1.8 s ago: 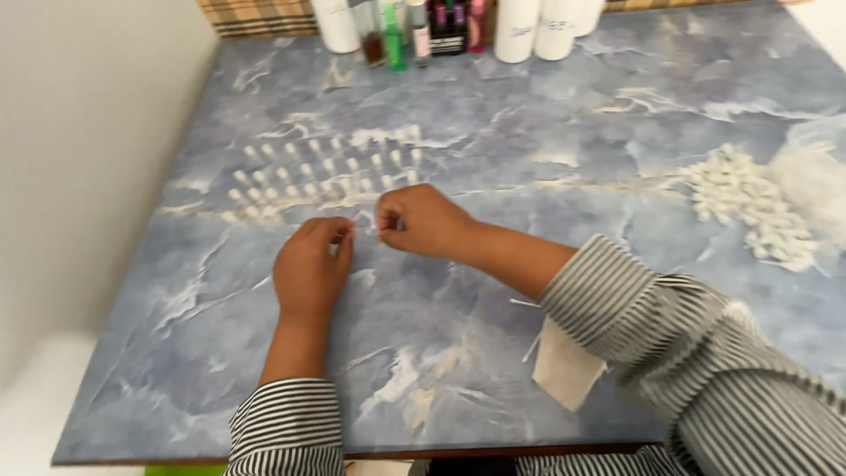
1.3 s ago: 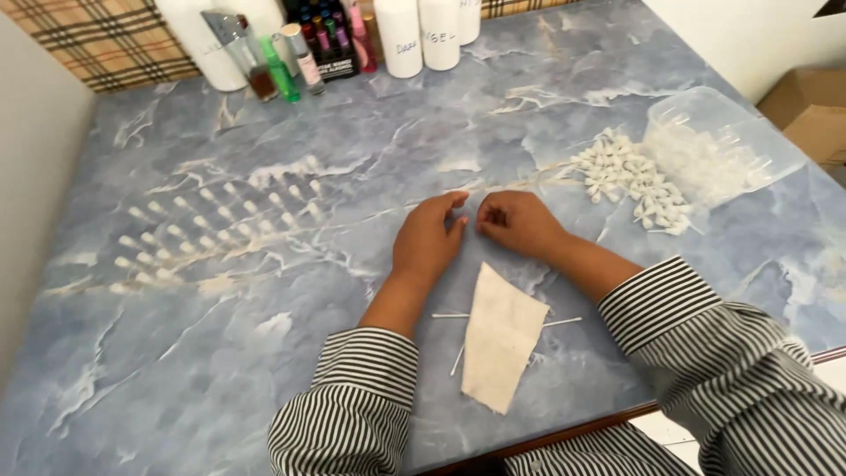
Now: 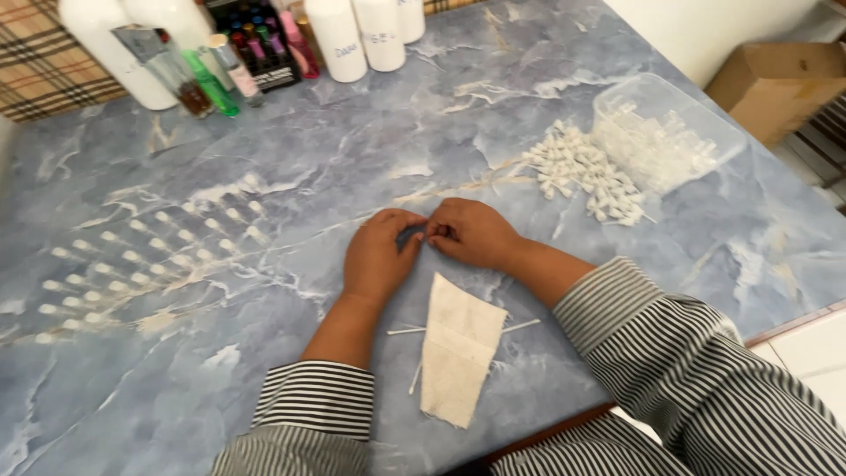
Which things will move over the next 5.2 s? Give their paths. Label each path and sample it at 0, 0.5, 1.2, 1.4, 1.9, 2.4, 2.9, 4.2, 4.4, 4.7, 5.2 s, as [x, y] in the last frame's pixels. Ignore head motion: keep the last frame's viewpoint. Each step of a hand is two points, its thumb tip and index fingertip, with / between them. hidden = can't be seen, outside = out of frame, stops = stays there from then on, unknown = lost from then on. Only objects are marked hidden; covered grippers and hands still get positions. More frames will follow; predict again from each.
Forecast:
small clear vial: hidden hidden hidden hidden hidden [667, 97] [530, 136] [417, 214] [418, 210] stops
left hand: [419, 236]/[423, 222] [517, 142]/[518, 125] [649, 122]/[654, 119] [642, 129]/[643, 129] [646, 124]/[649, 129] [664, 93]/[671, 87] [531, 146]/[538, 119] [407, 207]/[411, 193] [415, 211]/[413, 196] stops
right hand: [430, 243]/[434, 234] [512, 139]/[512, 130] [673, 119]/[668, 111] [670, 127]/[661, 123] [662, 131]/[656, 126] [688, 95]/[681, 88] [545, 127]/[555, 128] [425, 224]/[420, 211] [422, 222]/[420, 201] [422, 223]/[418, 193] [422, 223]/[416, 191]

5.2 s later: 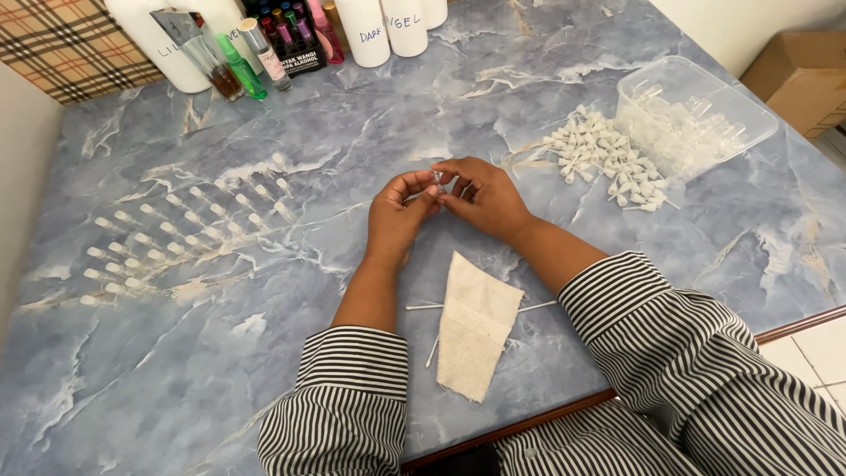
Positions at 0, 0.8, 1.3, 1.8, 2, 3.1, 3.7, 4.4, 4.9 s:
right hand: [440, 197]/[436, 166] [441, 194]/[432, 161] [442, 195]/[431, 161] [445, 191]/[438, 165] [444, 191]/[439, 173] [440, 183]/[438, 162] [450, 183]/[447, 171] [443, 185]/[442, 168] [442, 216]/[441, 198]

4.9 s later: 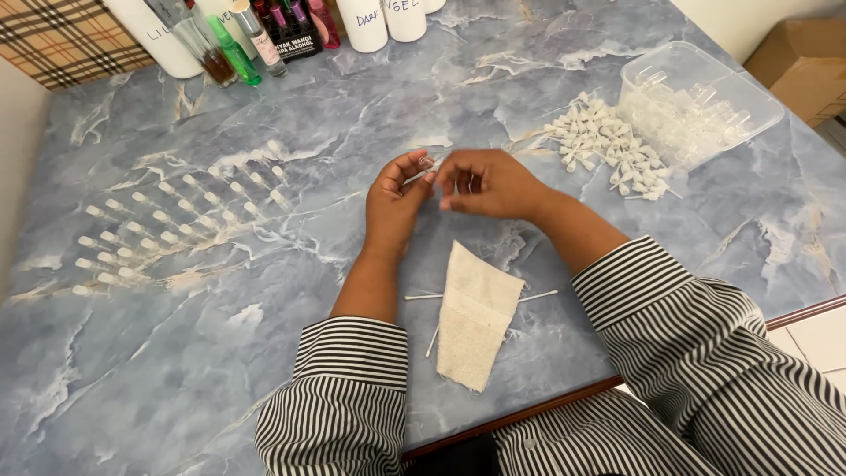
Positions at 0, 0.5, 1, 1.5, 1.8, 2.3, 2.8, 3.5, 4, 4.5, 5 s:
cream cloth: [476, 313] [461, 302] [483, 147] [450, 183] [450, 185] [451, 185] [449, 185] [451, 181] [439, 191] [448, 191] [448, 195]
left hand: [432, 175]/[423, 152] [429, 174]/[420, 152] [430, 174]/[422, 152] [436, 174]/[425, 153] [434, 174]/[424, 154] [430, 171]/[426, 152] [433, 170]/[423, 155] [426, 170]/[425, 147] [429, 173]/[427, 157] [432, 170]/[430, 160] [434, 177]/[432, 166]
right hand: [440, 205]/[439, 187] [481, 281]/[479, 267] [479, 135]/[494, 135] [440, 175]/[440, 156] [442, 175]/[440, 162] [444, 176]/[443, 161] [443, 176]/[441, 162] [438, 175]/[438, 157] [435, 178]/[429, 150] [441, 176]/[436, 155] [441, 180]/[436, 164]

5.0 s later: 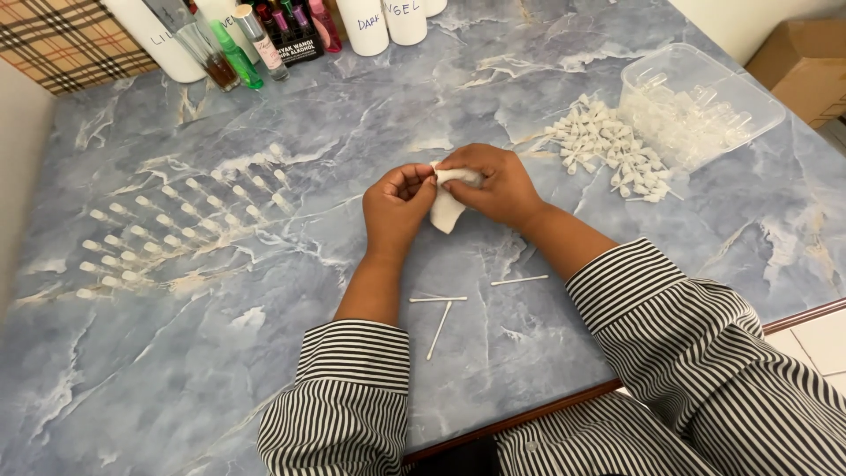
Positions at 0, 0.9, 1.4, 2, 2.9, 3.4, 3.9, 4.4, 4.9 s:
cream cloth: [449, 198] [454, 195] [453, 196] [449, 195] [455, 194] [454, 266] [459, 254] stops
white cotton swab: [520, 280] [520, 280] [520, 280] [520, 280] [520, 280] [520, 280] [520, 280] [499, 275] [460, 170]
left hand: [435, 181]/[433, 170] [434, 176]/[433, 167] [435, 177]/[434, 166] [431, 171]/[427, 161] [440, 175]/[432, 155] [434, 179]/[421, 150] [443, 185]/[438, 164] stops
right hand: [442, 184]/[437, 168] [447, 178]/[446, 160] [445, 180]/[442, 163] [443, 178]/[443, 160] [443, 174]/[446, 167] [441, 260]/[434, 243] [516, 278]/[517, 257] [515, 276]/[509, 272] [474, 173]/[471, 170]

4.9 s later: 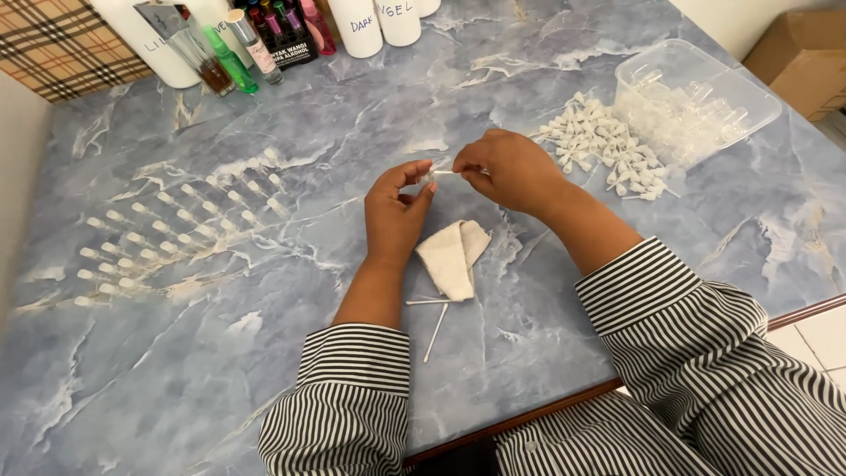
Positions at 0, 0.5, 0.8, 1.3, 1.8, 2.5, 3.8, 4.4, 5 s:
white cotton swab: [452, 172] [448, 179] [445, 184] [450, 184] [444, 176] [443, 178] [438, 183] [459, 185] [456, 221]
left hand: [433, 184]/[429, 163] [443, 191]/[433, 166] [441, 190]/[433, 165] [441, 190]/[433, 165] [431, 185]/[423, 161] [434, 188]/[427, 164] [432, 190]/[425, 165] [421, 181]/[414, 161] [438, 196]/[434, 181]
right hand: [467, 174]/[465, 171] [453, 170]/[434, 164] [455, 183]/[431, 154] [452, 185]/[428, 145] [452, 179]/[432, 144] [450, 173]/[438, 137] [447, 183]/[437, 139] [474, 179]/[461, 165] [466, 257]/[461, 253]

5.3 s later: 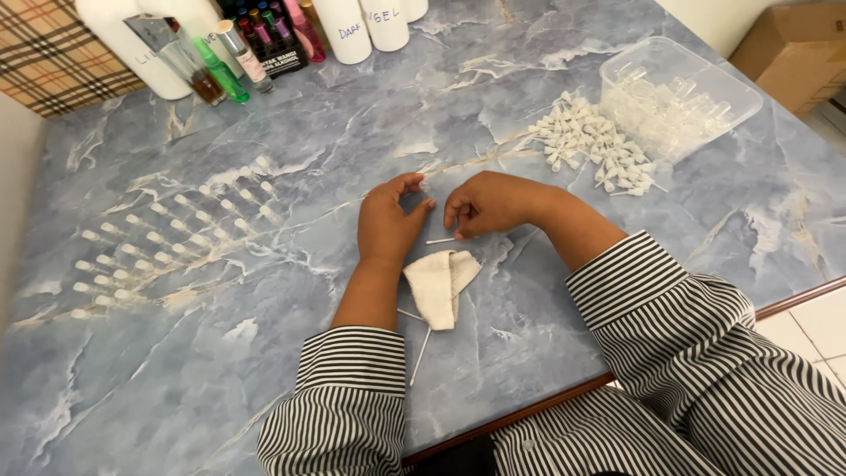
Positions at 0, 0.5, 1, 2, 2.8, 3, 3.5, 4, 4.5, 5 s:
cream cloth: [439, 284] [439, 284] [439, 284] [439, 284] [439, 284] [439, 284] [439, 284] [439, 284] [430, 291] [457, 219]
small clear vial: [418, 193] [462, 163] [495, 155] [557, 138] [418, 211] [417, 209] [440, 217] [419, 211] [391, 206] [395, 209]
white spray nozzle cap: hidden hidden hidden [572, 122] [435, 203] [432, 205] [449, 212] [433, 203] [398, 199] [404, 201]
left hand: [433, 204]/[422, 180] [491, 168]/[484, 133] [606, 182]/[605, 167] [573, 145]/[571, 136] [427, 213]/[422, 201] [427, 212]/[421, 200] [450, 223]/[438, 208] [427, 210]/[425, 199] [389, 204]/[391, 196] [398, 206]/[396, 197]
right hand: [459, 238]/[451, 230] [635, 138]/[631, 130] [620, 171]/[612, 163] [584, 128]/[581, 117] [446, 200]/[445, 192] [443, 207]/[442, 203] [447, 208]/[434, 203] [444, 198]/[443, 196] [432, 298]/[431, 263] [466, 206]/[464, 195]

